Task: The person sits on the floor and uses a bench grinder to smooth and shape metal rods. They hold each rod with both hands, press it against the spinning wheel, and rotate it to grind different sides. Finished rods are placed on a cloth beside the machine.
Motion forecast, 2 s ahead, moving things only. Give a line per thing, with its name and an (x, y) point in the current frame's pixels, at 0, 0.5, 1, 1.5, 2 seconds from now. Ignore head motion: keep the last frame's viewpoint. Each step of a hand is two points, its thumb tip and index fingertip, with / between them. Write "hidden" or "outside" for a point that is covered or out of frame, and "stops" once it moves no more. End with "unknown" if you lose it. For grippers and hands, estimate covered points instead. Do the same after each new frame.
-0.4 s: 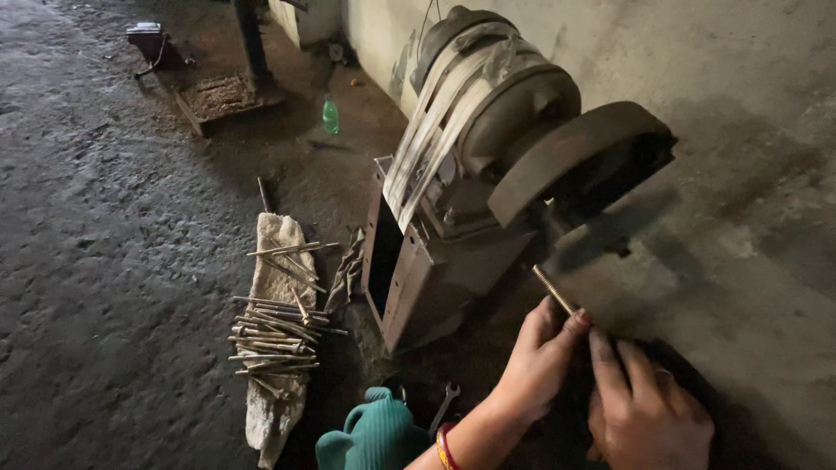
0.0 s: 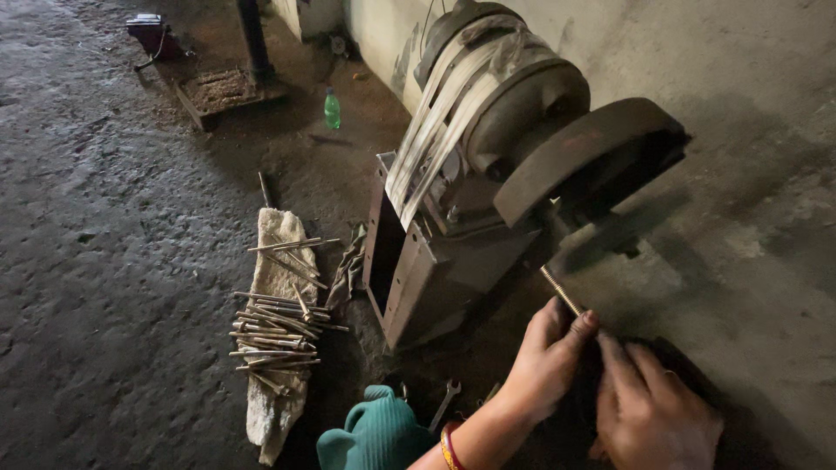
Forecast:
right hand: (612, 370)/(608, 336) (619, 362)/(614, 335) (623, 358)/(616, 336) (600, 367)/(615, 334) (609, 356)/(615, 338)

